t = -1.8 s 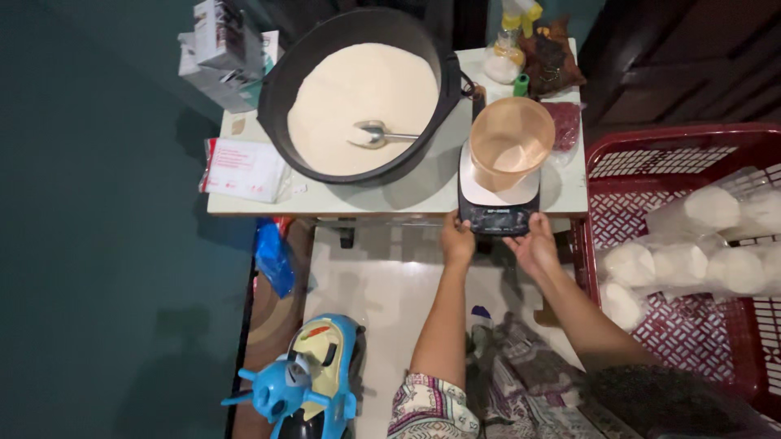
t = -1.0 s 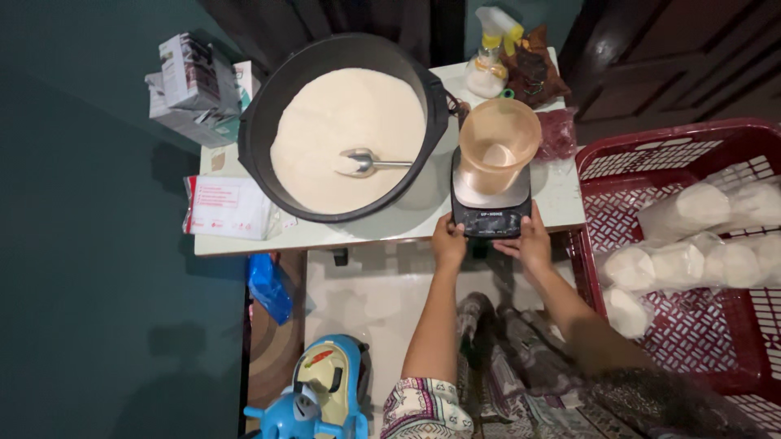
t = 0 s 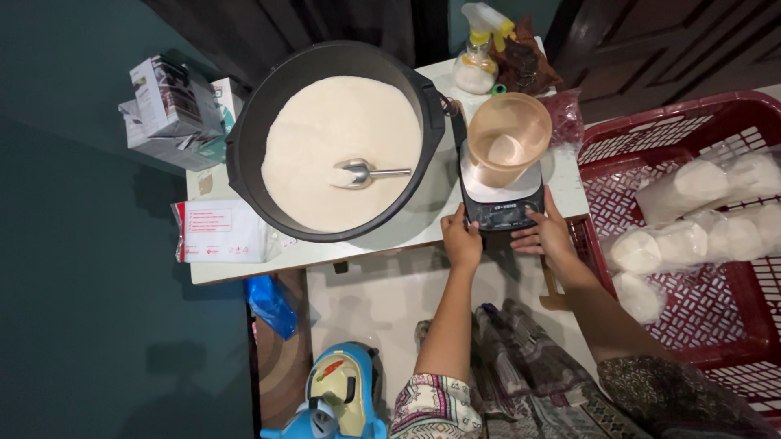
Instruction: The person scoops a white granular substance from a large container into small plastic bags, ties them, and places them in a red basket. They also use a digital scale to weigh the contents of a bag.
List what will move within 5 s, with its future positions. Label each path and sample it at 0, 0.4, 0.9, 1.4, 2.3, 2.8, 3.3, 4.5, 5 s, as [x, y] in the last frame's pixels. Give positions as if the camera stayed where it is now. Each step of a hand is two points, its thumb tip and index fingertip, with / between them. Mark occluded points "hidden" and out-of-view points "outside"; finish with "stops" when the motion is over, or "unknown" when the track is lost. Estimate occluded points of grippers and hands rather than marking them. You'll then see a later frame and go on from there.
clear plastic bag of white granules: [686, 189] [686, 189] [686, 189] [686, 189] [686, 189] [766, 118] outside [656, 34] [618, 76]
left hand: [474, 224]/[460, 203] [475, 224]/[461, 202] [486, 212]/[487, 225] [582, 228]/[575, 231] [717, 159]/[709, 158] [709, 156]/[705, 156] [744, 159]/[713, 130] [638, 122]/[552, 75] [634, 120]/[557, 82]
right hand: [529, 214]/[549, 188] [528, 212]/[548, 186] [565, 216]/[584, 204] [677, 245]/[667, 245] [718, 137]/[778, 105] [747, 135]/[745, 131] outside outside/[685, 5] [608, 32]/[602, 37]

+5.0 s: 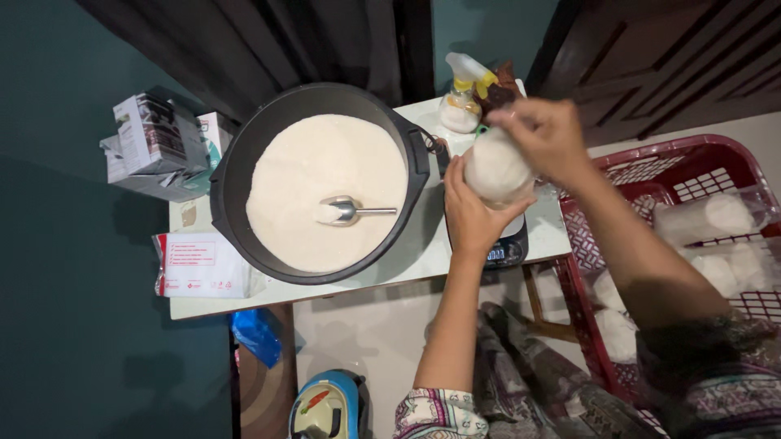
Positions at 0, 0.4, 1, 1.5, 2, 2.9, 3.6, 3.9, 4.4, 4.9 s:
clear plastic bag of white granules: [498, 167] [487, 180] [491, 171] [493, 168] [412, 165] stops
metal scoop: [344, 211] [344, 211] [344, 211] [344, 211] [344, 211] [332, 215] [319, 208] [319, 203] [457, 144] [471, 139]
left hand: [533, 199]/[459, 155] [525, 200]/[453, 156] [520, 191]/[458, 146] [497, 180]/[492, 178] [405, 189]/[388, 170] [250, 229]/[245, 221] [242, 213]/[239, 206] [225, 207]/[222, 190] [323, 166]/[336, 152] [367, 163]/[376, 150]
right hand: [497, 117]/[494, 120] [474, 160]/[471, 154] [513, 145]/[503, 125] [516, 126]/[506, 92] [528, 103]/[535, 79] [369, 216]/[371, 204] [346, 212]/[348, 200] [354, 211]/[358, 191] [513, 163]/[520, 148] [523, 148]/[529, 124]

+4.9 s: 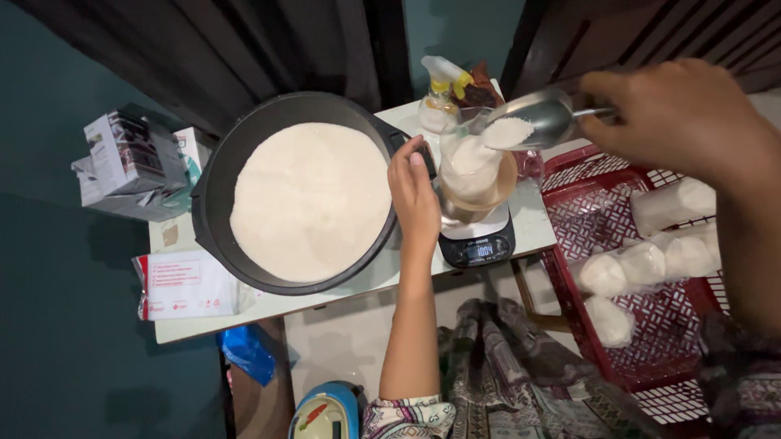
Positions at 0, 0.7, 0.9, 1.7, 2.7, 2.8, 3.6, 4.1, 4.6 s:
clear plastic bag of white granules: [471, 162] [471, 162] [471, 162] [471, 162] [471, 162] [471, 162] [471, 162] [504, 146] [528, 150]
metal scoop: [535, 121] [553, 114] [557, 109] [547, 103] [553, 105] [539, 108] [328, 235] [365, 227] [365, 227]
left hand: [416, 155]/[421, 141] [401, 156]/[405, 141] [400, 156]/[405, 142] [402, 170]/[405, 160] [394, 171]/[401, 160] [386, 172]/[395, 161] [269, 203]/[269, 189] [455, 175]/[476, 126] [510, 146]/[513, 139]
right hand: [593, 126]/[594, 99] [617, 123]/[612, 105] [622, 118]/[619, 103] [599, 104]/[607, 72] [617, 104]/[614, 95] [602, 116]/[596, 102] [349, 234]/[346, 231] [538, 146]/[523, 115] [519, 168]/[543, 154]

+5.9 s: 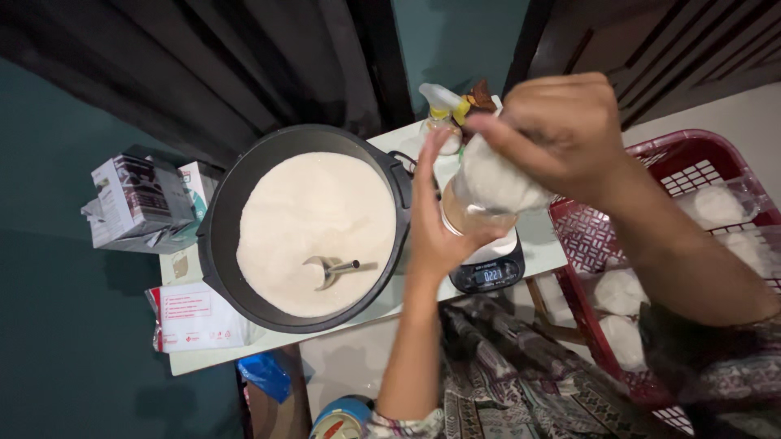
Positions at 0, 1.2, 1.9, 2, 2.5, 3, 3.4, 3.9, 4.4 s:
clear plastic bag of white granules: [500, 177] [407, 195] [365, 105] [387, 108] [327, 118] [317, 159] [323, 155] [331, 162] [353, 167]
left hand: [513, 233]/[429, 138] [389, 143]/[402, 136] [257, 14]/[293, 35] [287, 10]/[311, 30] [273, 47]/[313, 31] [296, 151]/[322, 145] [303, 157]/[329, 149] [314, 157]/[344, 159] [351, 160]/[372, 167]
right hand: [474, 122]/[506, 141] [374, 96]/[388, 101] [386, 176]/[429, 88] [405, 184]/[417, 93] [459, 48]/[396, 119] [449, 171]/[433, 156] [448, 159]/[428, 161] [442, 147]/[422, 150] [431, 146]/[420, 146]

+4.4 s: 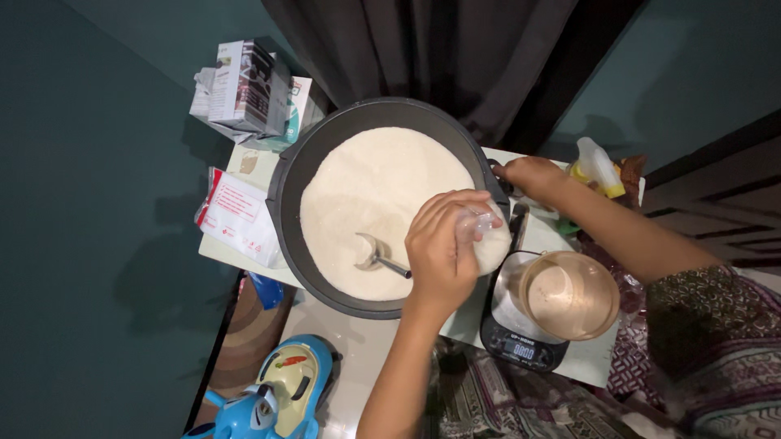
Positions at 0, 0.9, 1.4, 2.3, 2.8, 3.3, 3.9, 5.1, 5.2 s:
clear plastic bag of white granules: [488, 238] [505, 236] [515, 234] [516, 201] outside [693, 300] [673, 306] [656, 261] [666, 320]
left hand: [472, 212]/[485, 224] [492, 206]/[502, 210] [508, 212]/[521, 199] [506, 142]/[505, 166] [584, 312]/[556, 322] [711, 179]/[650, 204] [683, 241]/[649, 253] [643, 237]/[623, 262] [621, 253]/[630, 267]
right hand: [508, 183]/[496, 178] [538, 176]/[541, 153] [527, 197]/[538, 169] [592, 348]/[566, 341] [641, 144]/[614, 139] [468, 242]/[440, 217] [453, 243]/[407, 213] [450, 383]/[466, 356] [504, 339]/[494, 292]

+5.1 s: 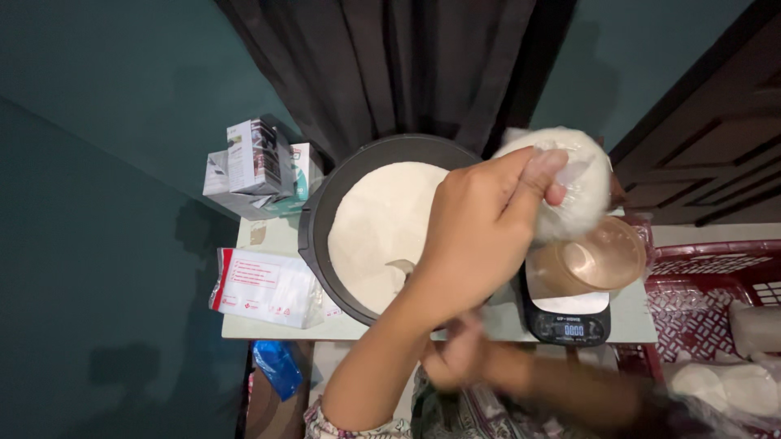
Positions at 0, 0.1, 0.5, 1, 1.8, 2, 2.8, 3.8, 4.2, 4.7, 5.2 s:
clear plastic bag of white granules: [567, 185] [582, 223] [529, 204] [531, 340] [514, 306] [509, 319] [509, 287] [501, 276] [513, 281] [511, 280] [504, 305]
left hand: [549, 167]/[551, 196] [534, 179]/[552, 195] [535, 169]/[547, 177] [544, 269]/[555, 286] [532, 269]/[536, 244] [528, 279]/[524, 246] [463, 268]/[500, 274] [529, 297]/[526, 251] [516, 251]/[517, 231] [507, 241]/[498, 230] [509, 263]/[506, 252]
right hand: [450, 340]/[460, 317] [485, 289]/[471, 256] [589, 291]/[595, 292] [544, 200]/[528, 175] [502, 300]/[519, 297] [521, 285]/[511, 290] [499, 232]/[488, 245] [509, 267]/[516, 249] [552, 234]/[543, 246] [544, 225]/[522, 194] [501, 257]/[497, 233]

